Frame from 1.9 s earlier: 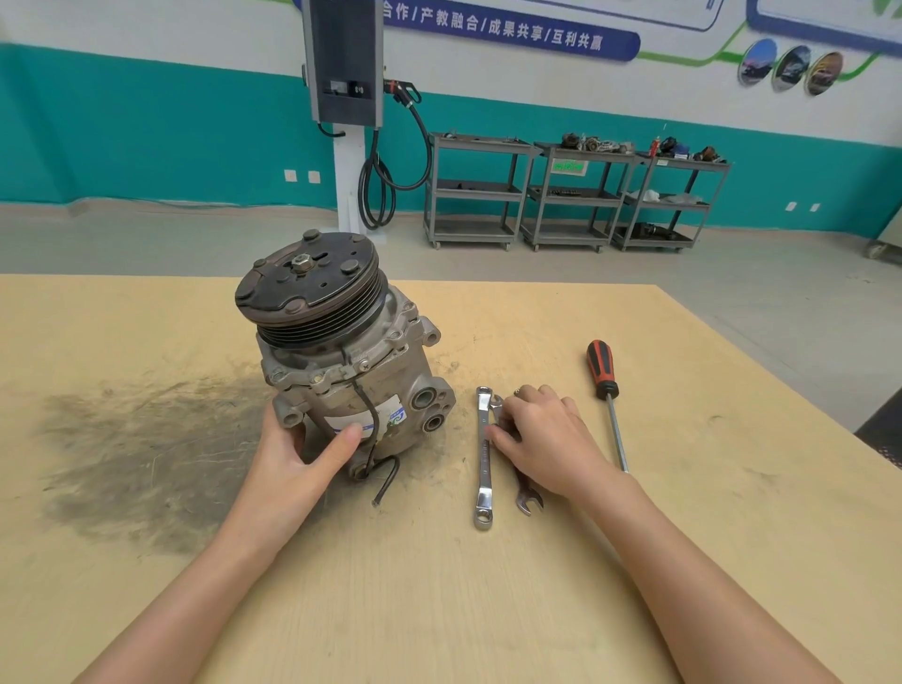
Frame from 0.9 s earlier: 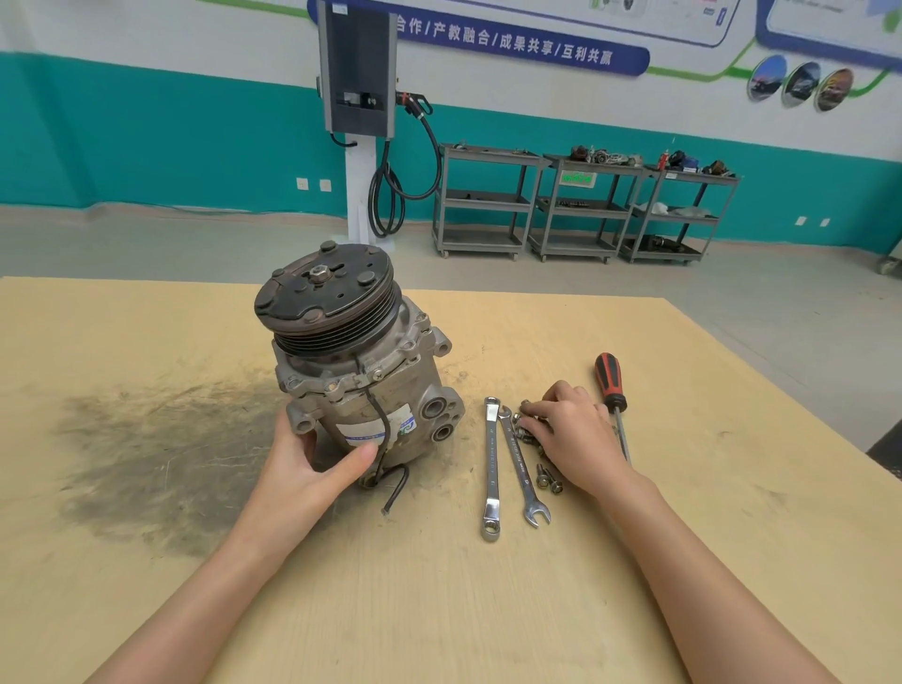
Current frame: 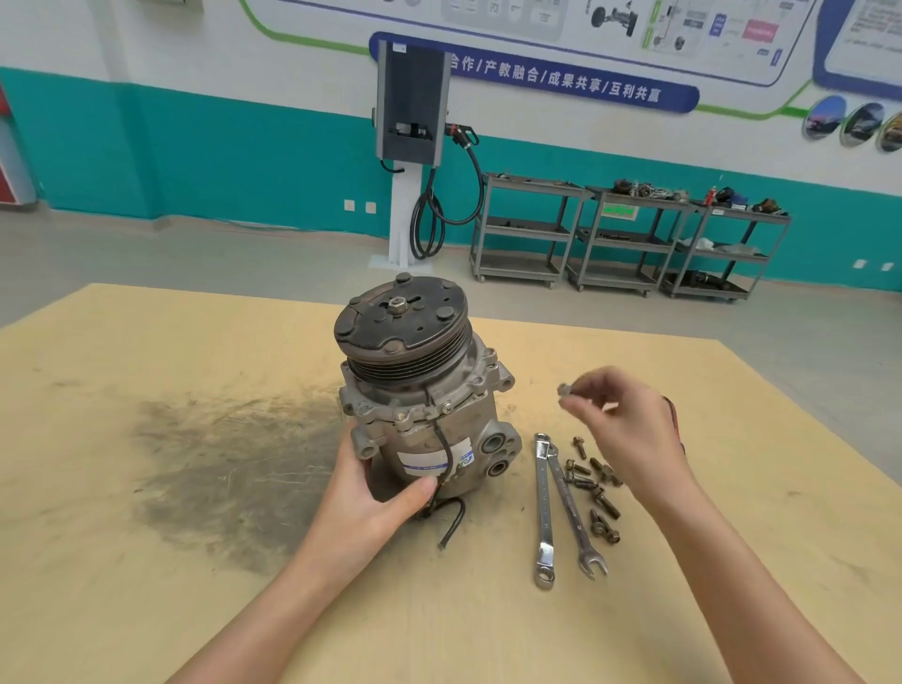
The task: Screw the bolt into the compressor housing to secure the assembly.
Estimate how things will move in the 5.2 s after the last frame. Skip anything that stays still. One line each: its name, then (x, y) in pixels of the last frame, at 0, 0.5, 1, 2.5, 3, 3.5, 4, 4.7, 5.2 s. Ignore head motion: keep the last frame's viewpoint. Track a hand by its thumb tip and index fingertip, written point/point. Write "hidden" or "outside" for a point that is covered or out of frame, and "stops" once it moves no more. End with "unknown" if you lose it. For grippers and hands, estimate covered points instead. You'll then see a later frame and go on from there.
steel flange bolt: (565, 391) (501, 332) (484, 347) (477, 344) (485, 348) (484, 351) (479, 346) stops
right hand: (558, 397)/(566, 390) (492, 328)/(498, 313) (482, 344)/(478, 331) (475, 350)/(481, 342) (483, 346)/(472, 343) (481, 350)/(474, 347) (475, 348)/(483, 347) (481, 352)/(477, 348) (477, 351)/(488, 350)

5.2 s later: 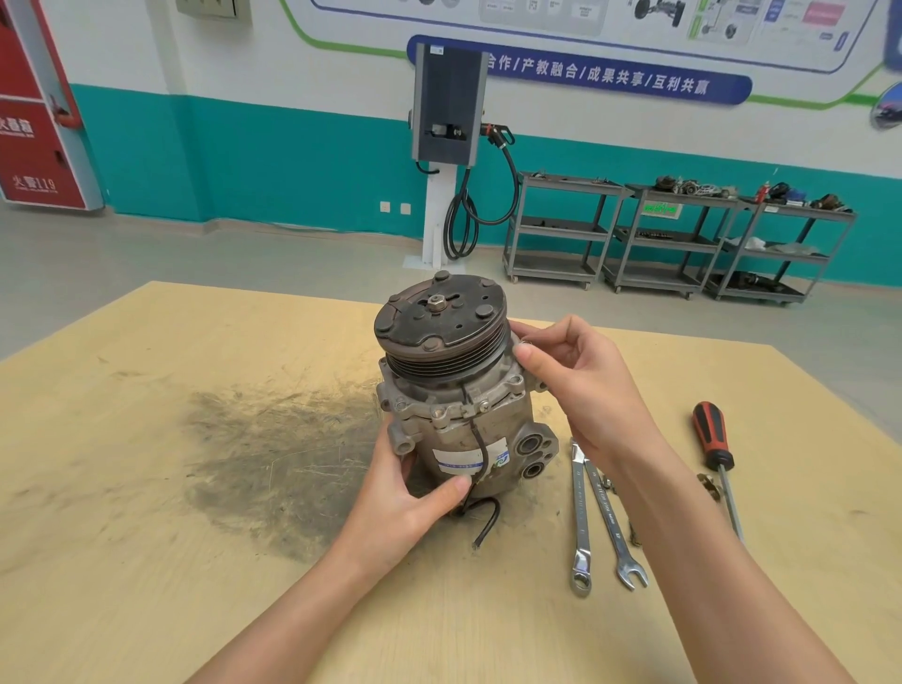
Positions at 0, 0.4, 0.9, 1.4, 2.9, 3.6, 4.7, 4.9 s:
steel flange bolt: hidden hidden hidden hidden (631, 473) (589, 389) (506, 364) (510, 370)
right hand: (515, 350)/(526, 348) (513, 352)/(528, 350) (518, 352)/(525, 347) (520, 351)/(513, 345) (634, 476)/(624, 469) (589, 381)/(591, 374) (504, 360)/(508, 351) (509, 366)/(502, 359)

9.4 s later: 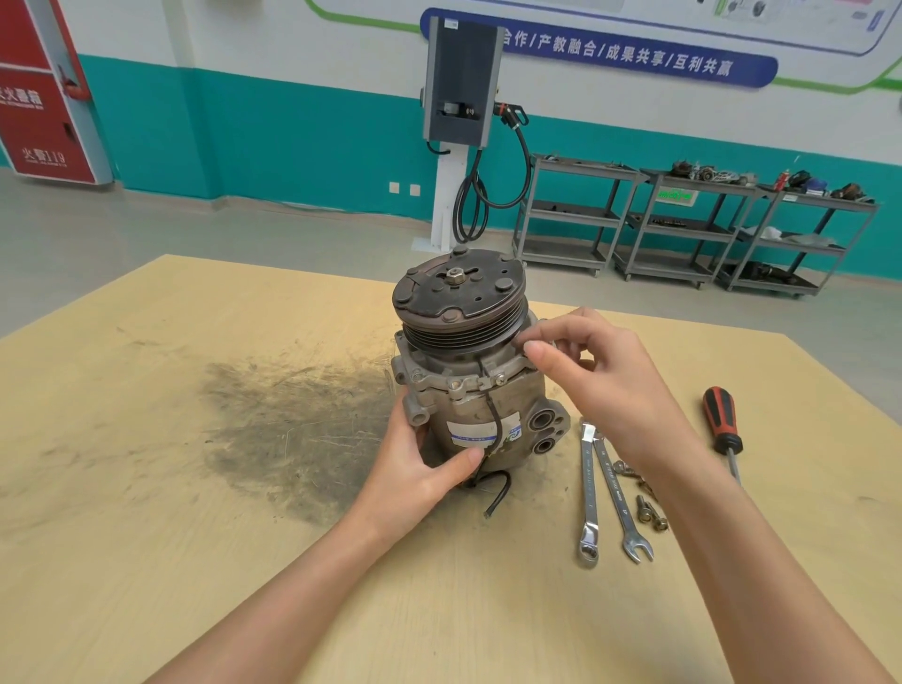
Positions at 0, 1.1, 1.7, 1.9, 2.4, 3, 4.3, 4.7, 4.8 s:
right hand: (522, 342)/(516, 338) (511, 343)/(521, 342) (518, 347)/(516, 346) (510, 346)/(523, 344) (523, 343)/(516, 339) (512, 349)/(528, 350) (516, 351)/(517, 347) (645, 438)/(647, 441) (653, 480)/(656, 483)

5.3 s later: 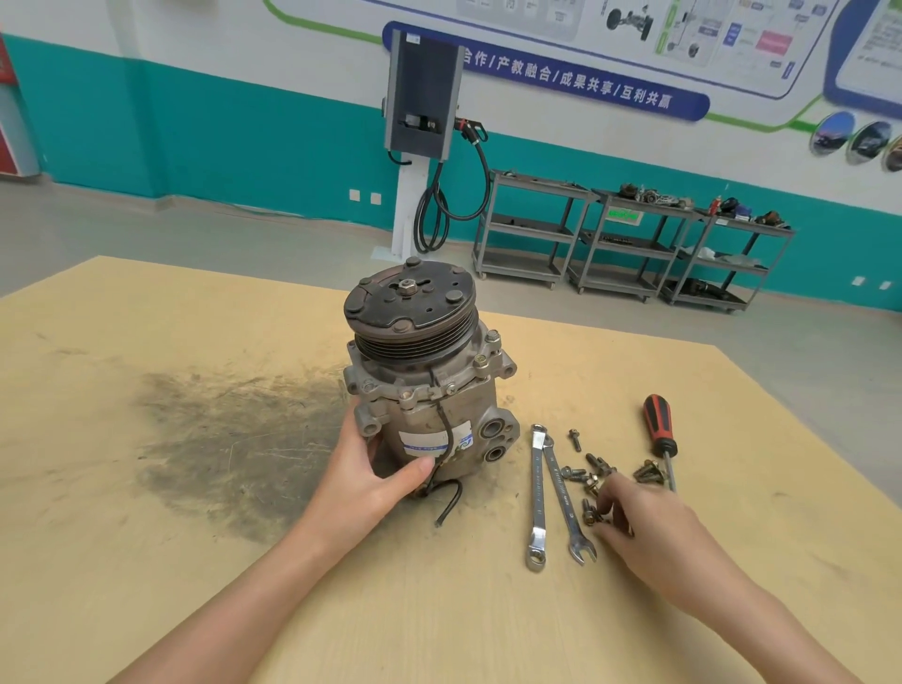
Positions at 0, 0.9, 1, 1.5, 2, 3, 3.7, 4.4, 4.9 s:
steel flange bolt: (603, 518) (601, 514) (597, 511) (542, 417) (387, 378) (397, 384) (400, 384) (392, 384) (393, 375)
right hand: (589, 518)/(595, 506) (591, 512)/(579, 498) (586, 499)/(578, 496) (545, 411)/(541, 401) (387, 381)/(388, 373) (391, 391)/(423, 378) (382, 388)/(414, 375) (385, 391)/(389, 366) (382, 378)/(402, 364)

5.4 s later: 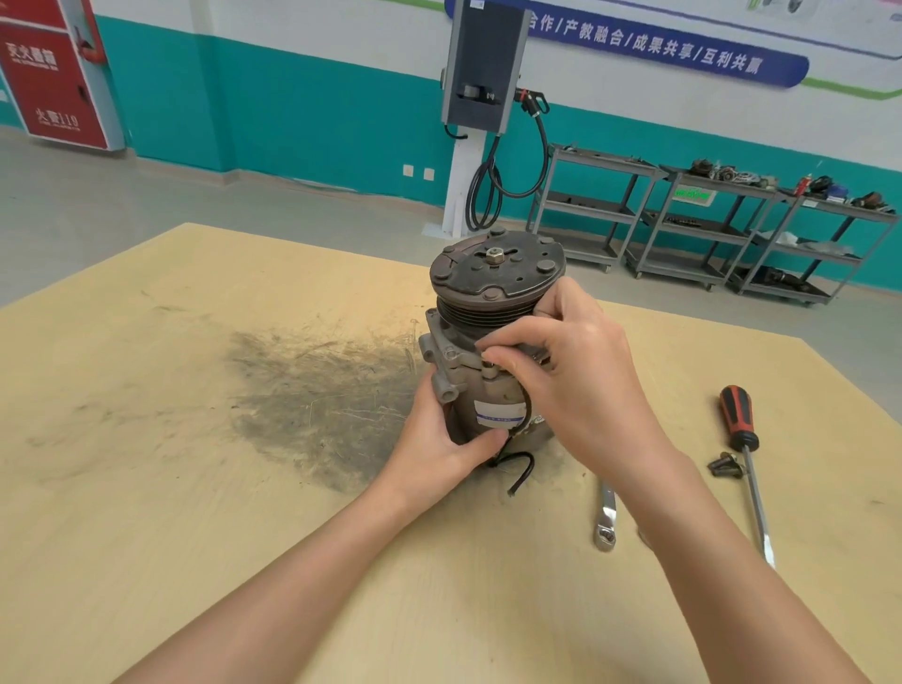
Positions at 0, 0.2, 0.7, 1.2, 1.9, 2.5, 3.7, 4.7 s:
right hand: (486, 350)/(478, 335) (475, 351)/(489, 347) (470, 353)/(473, 334) (456, 356)/(486, 342) (473, 355)/(478, 338) (475, 349)/(476, 341) (474, 357)/(473, 334) (460, 358)/(491, 348)

